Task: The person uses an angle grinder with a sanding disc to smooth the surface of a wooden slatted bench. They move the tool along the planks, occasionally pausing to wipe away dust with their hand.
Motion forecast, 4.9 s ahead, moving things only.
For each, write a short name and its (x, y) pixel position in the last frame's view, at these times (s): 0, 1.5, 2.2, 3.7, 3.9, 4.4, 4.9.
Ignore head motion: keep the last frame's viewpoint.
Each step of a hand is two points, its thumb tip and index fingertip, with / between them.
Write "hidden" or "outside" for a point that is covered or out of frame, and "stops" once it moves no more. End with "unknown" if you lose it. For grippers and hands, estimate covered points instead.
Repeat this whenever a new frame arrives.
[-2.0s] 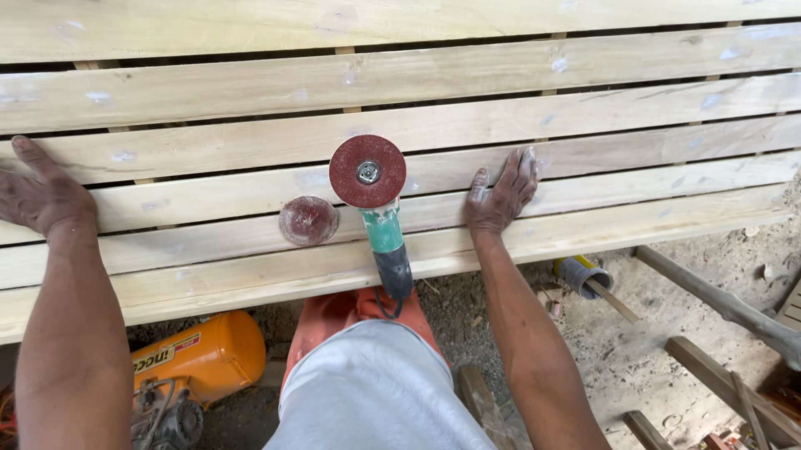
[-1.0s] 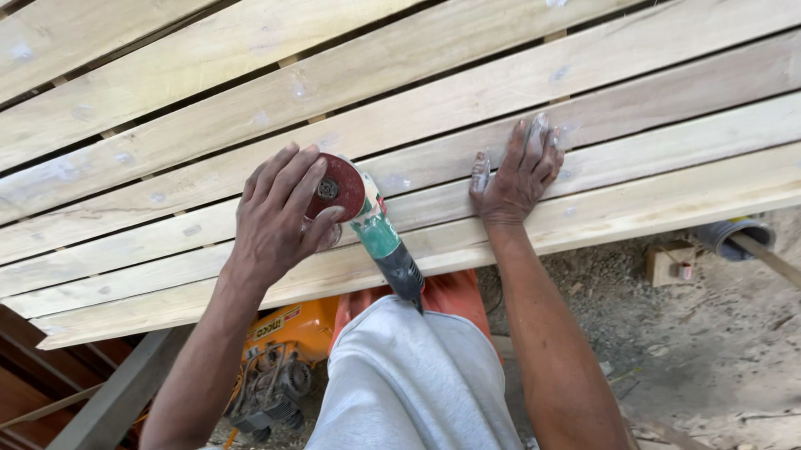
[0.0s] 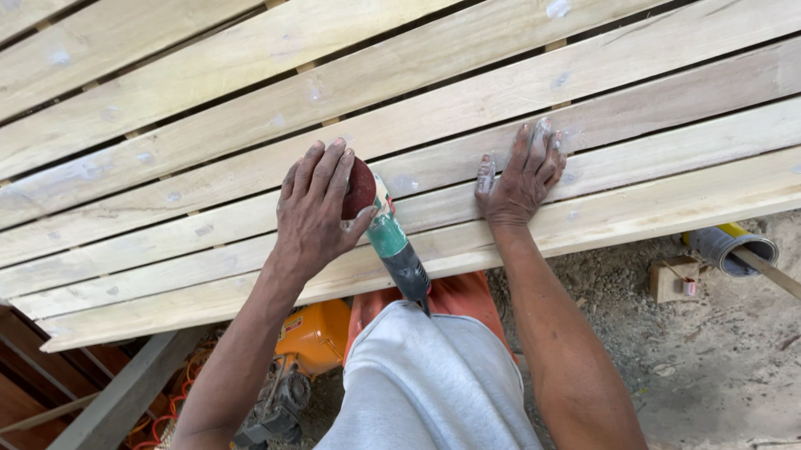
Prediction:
green angle grinder with sanding disc: (386, 230) (396, 268) (416, 266) (423, 248) (423, 249) (415, 242) (411, 239)
left hand: (371, 212)/(348, 150) (374, 376)/(355, 315) (357, 329)/(348, 298) (332, 263)/(328, 239) stops
right hand: (487, 157)/(529, 123) (382, 269)/(352, 273) (353, 307)/(365, 265) (368, 299)/(373, 247) (369, 300)/(372, 246) (362, 297)/(367, 245) (360, 293)/(362, 240)

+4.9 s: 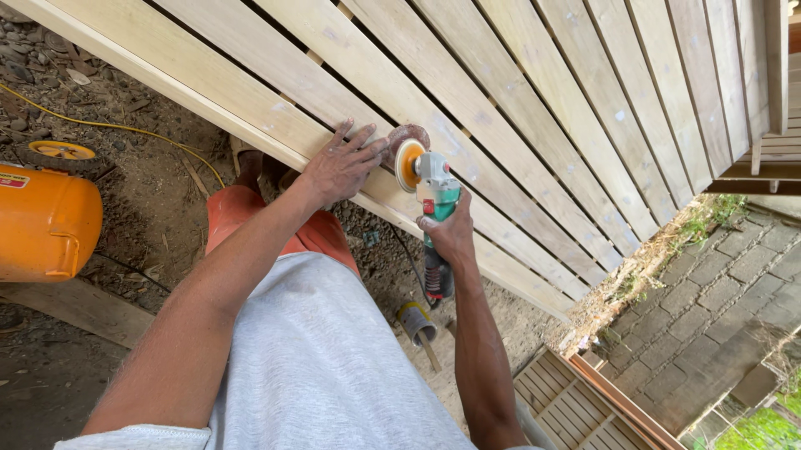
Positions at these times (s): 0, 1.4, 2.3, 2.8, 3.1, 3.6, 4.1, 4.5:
left hand: (365, 169)/(383, 151) (376, 161)/(391, 118) (381, 155)/(372, 89) (385, 160)/(372, 91) stops

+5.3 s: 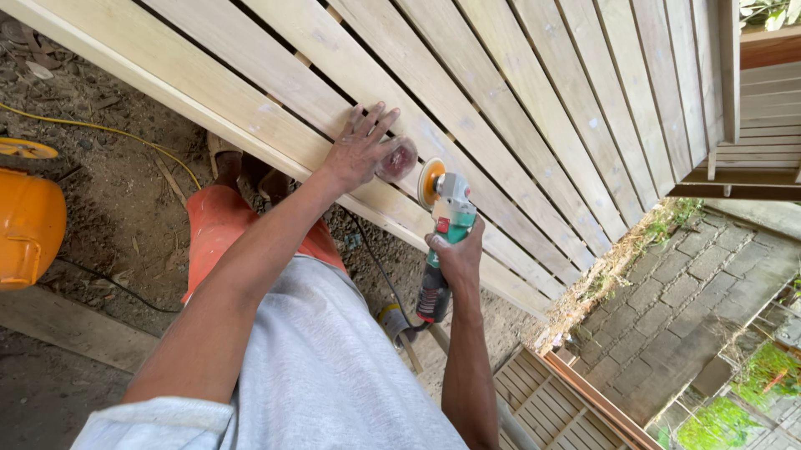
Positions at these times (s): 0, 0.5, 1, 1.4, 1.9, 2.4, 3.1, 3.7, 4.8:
green angle grinder with sanding disc: (453, 228) (430, 215) (424, 209) (426, 206) (427, 206) (423, 205) (425, 202) (427, 201) (465, 244)
worn reddish sanding disc: (397, 159) (397, 159) (397, 159) (397, 159) (397, 159) (397, 159) (397, 159) (397, 159) (429, 146)
left hand: (373, 156)/(399, 138) (378, 209)/(385, 167) (380, 210)/(385, 163) (376, 215)/(380, 170) (376, 215)/(381, 170) (378, 212)/(379, 170) (378, 211)/(381, 167) (376, 209)/(381, 164) (396, 158)/(405, 127)
right hand: (429, 235)/(463, 212) (408, 227)/(443, 200) (404, 221)/(440, 192) (405, 219)/(442, 189) (405, 219)/(442, 191) (403, 217)/(440, 187) (405, 214)/(443, 186) (406, 214)/(444, 188) (501, 248)/(458, 213)

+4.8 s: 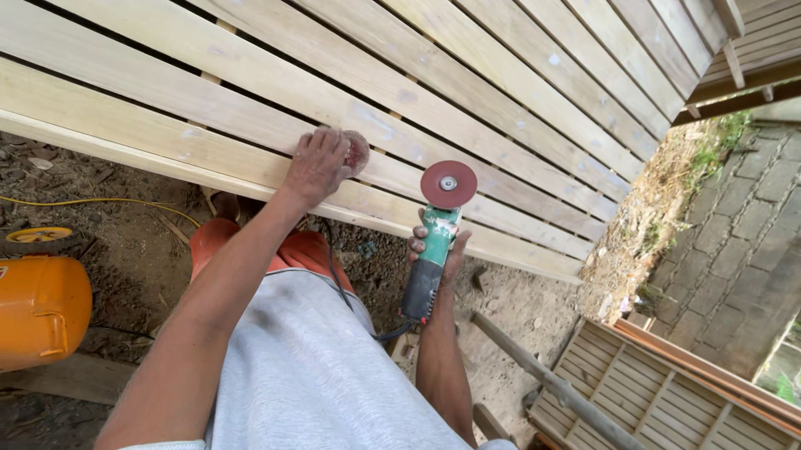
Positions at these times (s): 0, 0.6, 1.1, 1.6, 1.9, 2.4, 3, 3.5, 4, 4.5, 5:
green angle grinder with sanding disc: (438, 238) (419, 235) (390, 209) (364, 214) (341, 224) (311, 197) (372, 93) (323, 48) outside outside outside
worn reddish sanding disc: (350, 153) (265, 185) (35, 330) outside (38, 180) (38, 180) (38, 180) (38, 180) hidden hidden hidden
left hand: (348, 172)/(347, 141) (256, 180)/(249, 170) (39, 331)/(30, 332) outside (47, 255)/(30, 245) (275, 284)/(256, 237) (331, 144)/(318, 127) (329, 61)/(307, 76) outside outside outside
right hand: (474, 232)/(423, 209) (451, 231)/(402, 209) (419, 214)/(375, 198) (392, 210)/(351, 200) (374, 222)/(339, 194) (319, 185)/(312, 171) (343, 97)/(399, 84) (303, 47)/(349, 41) outside outside outside

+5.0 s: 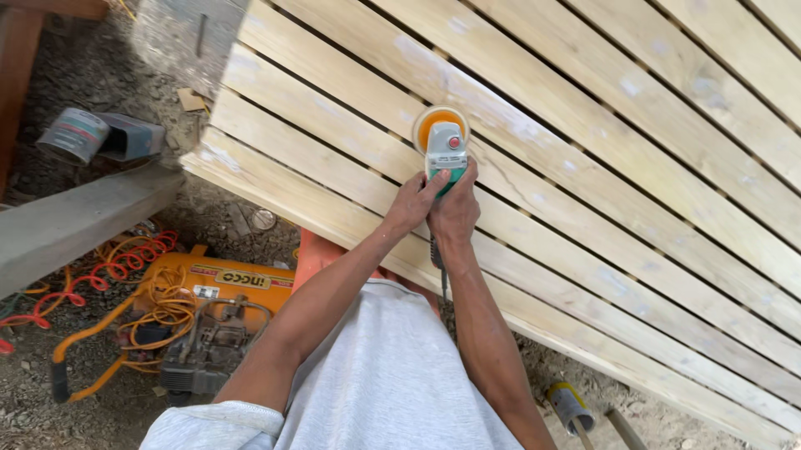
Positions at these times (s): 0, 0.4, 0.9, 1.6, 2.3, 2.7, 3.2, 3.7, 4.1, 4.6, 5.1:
green angle grinder with sanding disc: (446, 162) (369, 125) (288, 83) (297, 86) (385, 133) (427, 156) (492, 187) (533, 212) (567, 232) (592, 251) (616, 271)
left hand: (447, 173)/(443, 184) (368, 132)/(377, 147) (281, 87)/(311, 101) (295, 93)/(321, 105) (386, 137)/(397, 150) (430, 165)/(431, 174) (495, 197)/(486, 199) (538, 222)/(514, 225) (569, 244)/(536, 245) (599, 262)/(557, 260) (561, 274)/(565, 247)
right hand: (429, 176)/(471, 156) (352, 137)/(390, 110) (280, 102)/(310, 62) (287, 102)/(318, 66) (365, 151)/(411, 119) (408, 172)/(454, 148) (469, 197)/(520, 185) (515, 217)/(561, 214) (548, 234)/(591, 234) (576, 250)/(616, 253) (592, 273)/(645, 275)

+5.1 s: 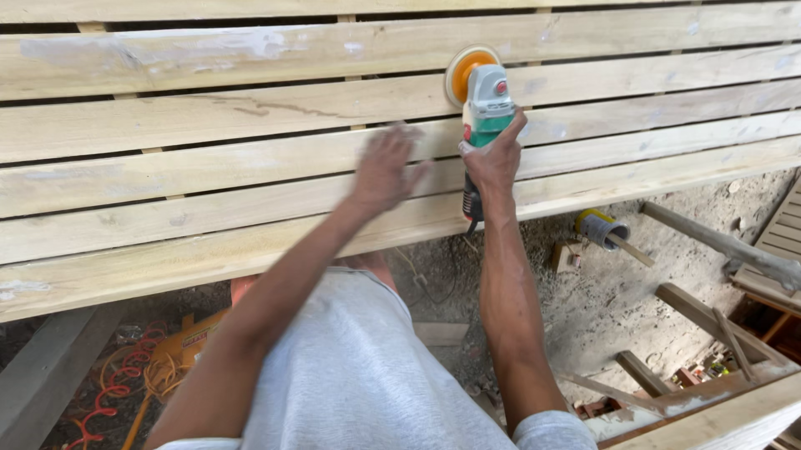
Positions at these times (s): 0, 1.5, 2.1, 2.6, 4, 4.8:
green angle grinder with sanding disc: (486, 122) (414, 140) (510, 141) (464, 136) (601, 136) (668, 139)
left hand: (428, 167)/(417, 136) (327, 122)/(301, 68) (330, 122)/(302, 65) (337, 121)/(305, 65) (412, 113)/(377, 58) (452, 107)/(419, 53)
right hand: (465, 141)/(514, 107) (406, 164)/(447, 126) (486, 155)/(539, 133) (444, 156)/(493, 126) (580, 143)/(625, 132) (641, 141)/(693, 131)

